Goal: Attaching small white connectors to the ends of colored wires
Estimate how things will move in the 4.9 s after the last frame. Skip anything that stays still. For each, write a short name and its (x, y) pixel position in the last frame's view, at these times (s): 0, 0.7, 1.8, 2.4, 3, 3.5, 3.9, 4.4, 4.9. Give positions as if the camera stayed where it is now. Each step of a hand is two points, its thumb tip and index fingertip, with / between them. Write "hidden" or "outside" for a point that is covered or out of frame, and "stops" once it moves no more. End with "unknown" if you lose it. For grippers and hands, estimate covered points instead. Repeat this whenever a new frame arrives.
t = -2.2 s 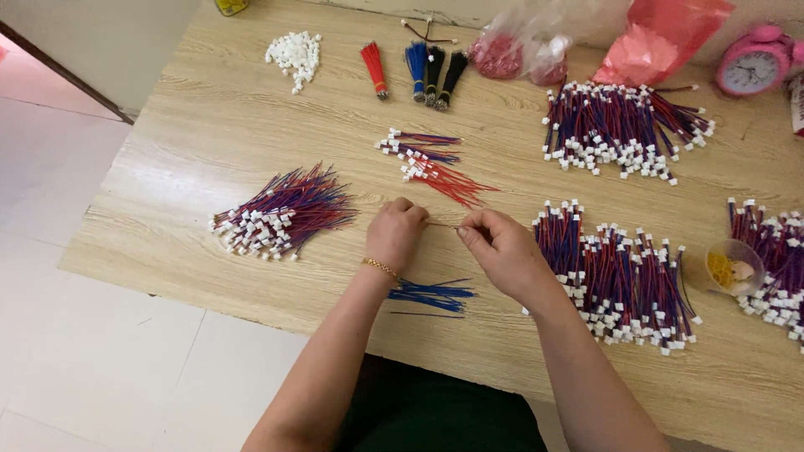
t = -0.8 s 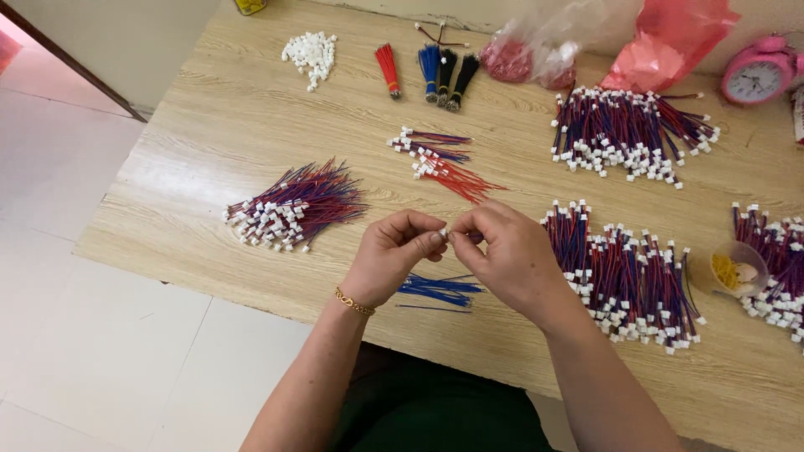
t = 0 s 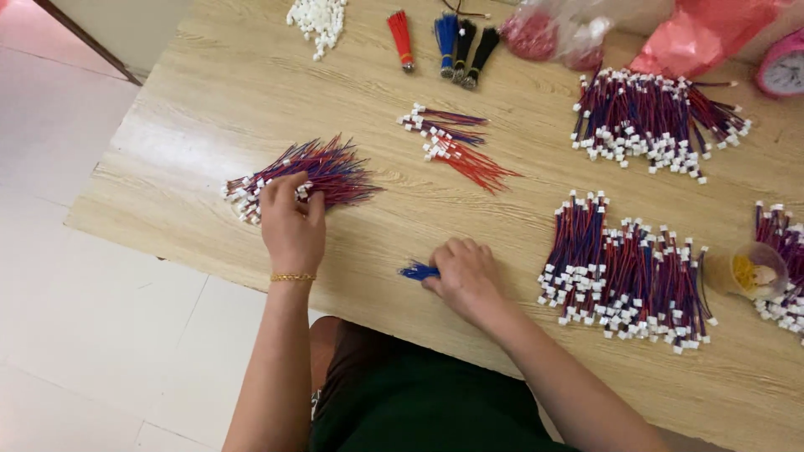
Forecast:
bunch of blue wires: (425, 271) (456, 229) (511, 180) (510, 170) (481, 196) (499, 193) (511, 199) (499, 206) (500, 202)
red wire with white connector: hidden hidden hidden (448, 162) (454, 194) (463, 199) (467, 197) (461, 201) (462, 201)
left hand: (316, 195)/(305, 175) (399, 206)/(404, 191) (438, 133)/(450, 125) (447, 176)/(452, 161) (454, 197)/(456, 194) (449, 200)/(454, 201) (446, 197)/(461, 191) stops
right hand: (423, 288)/(434, 266) (461, 236)/(457, 230) (508, 188)/(499, 188) (497, 176)/(491, 174) (471, 202)/(466, 201) (480, 195)/(472, 192) (485, 200)/(487, 192) (478, 210)/(477, 201) (480, 205)/(484, 203)

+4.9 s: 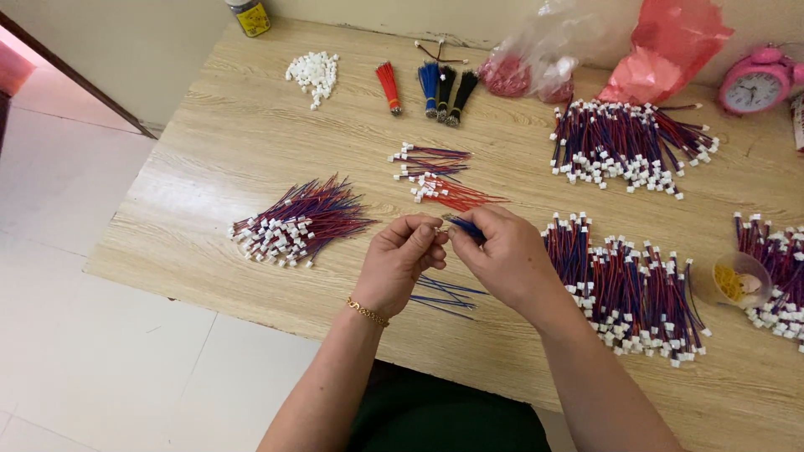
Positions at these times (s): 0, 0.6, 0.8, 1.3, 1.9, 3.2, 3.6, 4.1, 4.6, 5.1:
bunch of blue wires: (469, 229) (480, 211) (515, 185) (495, 199) (498, 204) (491, 219) (488, 220) (481, 224) (478, 220) (474, 211)
red wire with white connector: (442, 230) (450, 233) (455, 230) (456, 241) stops
red wire with white connector: hidden hidden hidden hidden (440, 195) (460, 221) (456, 221) (459, 224) (448, 232) (452, 226)
left hand: (429, 226)/(439, 224) (432, 228)/(433, 226) (429, 219)/(419, 213) (426, 186)/(429, 180) (417, 176)/(415, 175) (448, 224)/(454, 210) (446, 225)/(447, 206) (450, 230)/(448, 211) (430, 244)/(432, 232) (416, 222)/(416, 215)
right hand: (454, 233)/(458, 230) (467, 219)/(468, 226) (501, 188)/(498, 193) (487, 198)/(486, 202) (484, 203)/(483, 198) (471, 223)/(473, 221) (471, 226)/(473, 220) (464, 226)/(468, 223) (469, 229)/(471, 238) (473, 216)/(470, 218)

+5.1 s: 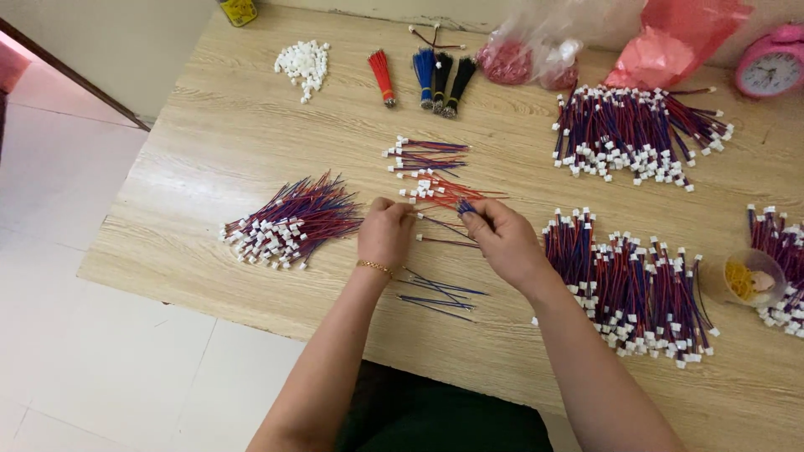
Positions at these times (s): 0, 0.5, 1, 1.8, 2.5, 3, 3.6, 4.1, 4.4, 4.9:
bunch of blue wires: (469, 210) (463, 217) (476, 227) (476, 222) (509, 190) (490, 201) (480, 224) stops
red wire with white connector: (433, 205) (431, 216) (447, 239) (445, 230) (448, 220) (450, 224) hidden hidden hidden hidden
red wire with white connector: hidden hidden hidden hidden hidden (431, 197) (453, 224) stops
left hand: (411, 219)/(411, 212) (422, 216)/(425, 207) (437, 224)/(443, 221) (435, 218)/(446, 214) (415, 218)/(412, 210) (405, 196)/(403, 189) (447, 226)/(449, 218) (434, 222)/(443, 211) stops
right hand: (468, 216)/(465, 217) (460, 224)/(455, 221) (457, 231)/(454, 224) (454, 226)/(455, 222) (501, 195)/(492, 207) (476, 206)/(477, 208) (458, 230)/(459, 220) (462, 232)/(460, 226) (459, 237)/(460, 231) (460, 229)/(463, 229)

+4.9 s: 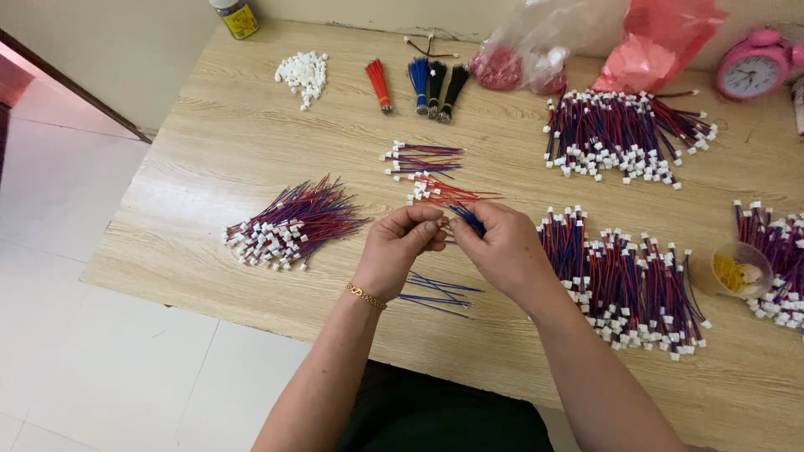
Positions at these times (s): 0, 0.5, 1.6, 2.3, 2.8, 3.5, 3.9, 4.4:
bunch of blue wires: (470, 220) (464, 210) (484, 200) (463, 216) (476, 221) (471, 220) (463, 221) (502, 180)
red wire with white connector: hidden hidden (445, 191) (450, 214) (446, 219) stops
left hand: (434, 224)/(439, 215) (432, 233)/(435, 224) (423, 189)/(421, 185) (446, 216)/(446, 210) (436, 220)/(441, 209) (437, 221)/(441, 211) (439, 226)/(442, 217) (407, 215)/(405, 204)
right hand: (455, 224)/(458, 224) (459, 218)/(458, 223) (483, 204)/(479, 205) (464, 224)/(460, 222) (459, 223)/(460, 219) (456, 224)/(460, 222) (448, 224)/(456, 227) (493, 183)/(490, 193)

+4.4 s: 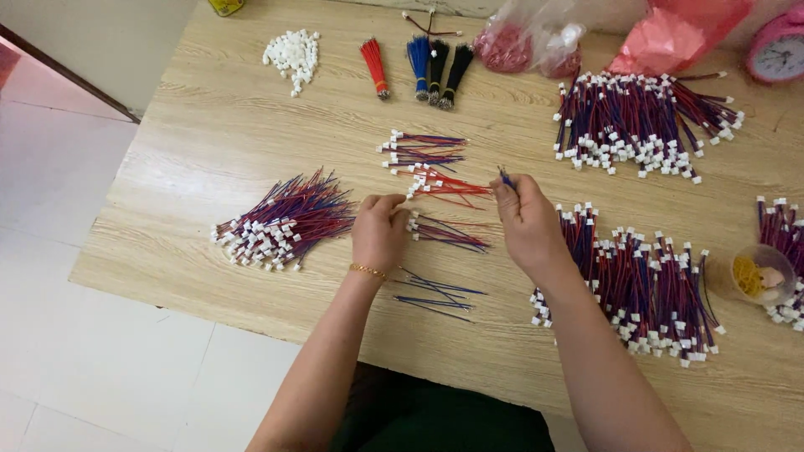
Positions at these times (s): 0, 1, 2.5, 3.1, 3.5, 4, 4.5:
bunch of blue wires: (507, 181) (471, 223) (493, 203) (501, 186) (480, 201) (484, 217) (476, 229)
red wire with white connector: hidden (448, 233) (452, 235) (470, 265) stops
red wire with white connector: hidden hidden hidden (454, 191) (445, 190) (450, 197) (450, 223)
left hand: (405, 212)/(403, 201) (448, 225)/(443, 215) (419, 234)/(422, 225) (432, 192)/(431, 188) (428, 193)/(428, 187) (420, 197)/(421, 192) (436, 230)/(443, 219)
right hand: (497, 184)/(494, 194) (459, 229)/(454, 223) (487, 207)/(477, 218) (496, 190)/(484, 195) (468, 205)/(469, 203) (464, 222)/(462, 221) (460, 231)/(463, 228)

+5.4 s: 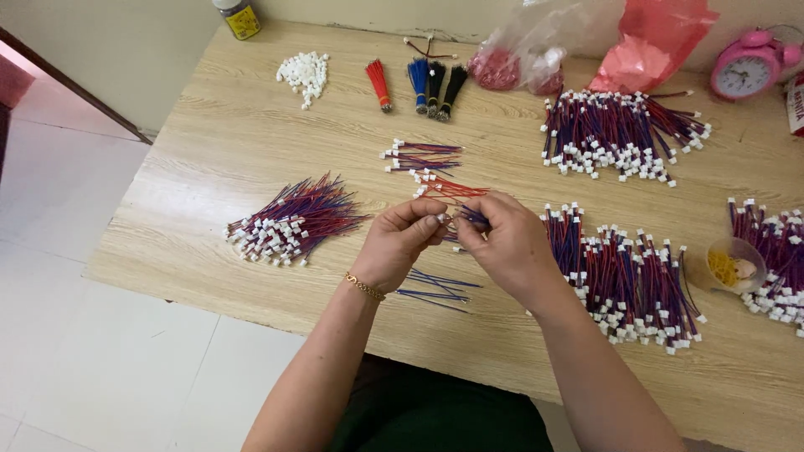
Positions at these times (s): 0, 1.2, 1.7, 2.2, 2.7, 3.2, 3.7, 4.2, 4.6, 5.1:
bunch of blue wires: (475, 217) (469, 219) (460, 220) (465, 215) (509, 193) (451, 243) (434, 216) (445, 220) (467, 209) (466, 216)
red wire with white connector: (461, 250) (461, 250) (461, 250) (461, 250) (461, 250) (443, 243) hidden hidden hidden hidden
red wire with white connector: hidden hidden (406, 204) (406, 204) (406, 204) (398, 207) (399, 205) (423, 221) (434, 215) (431, 215)
left hand: (437, 219)/(442, 207) (443, 220)/(447, 207) (439, 225)/(442, 215) (438, 222)/(442, 211) (426, 223)/(432, 215) (381, 228)/(374, 216) (380, 210)/(382, 204) (421, 220)/(423, 212) (429, 213)/(436, 211) (419, 207)/(431, 206)
right hand: (460, 221)/(463, 215) (454, 224)/(460, 220) (448, 227)/(455, 221) (451, 220)/(453, 217) (508, 199)/(505, 199) (446, 255)/(454, 246) (433, 222)/(431, 222) (435, 227)/(434, 223) (443, 215)/(443, 210) (444, 219)/(444, 215)

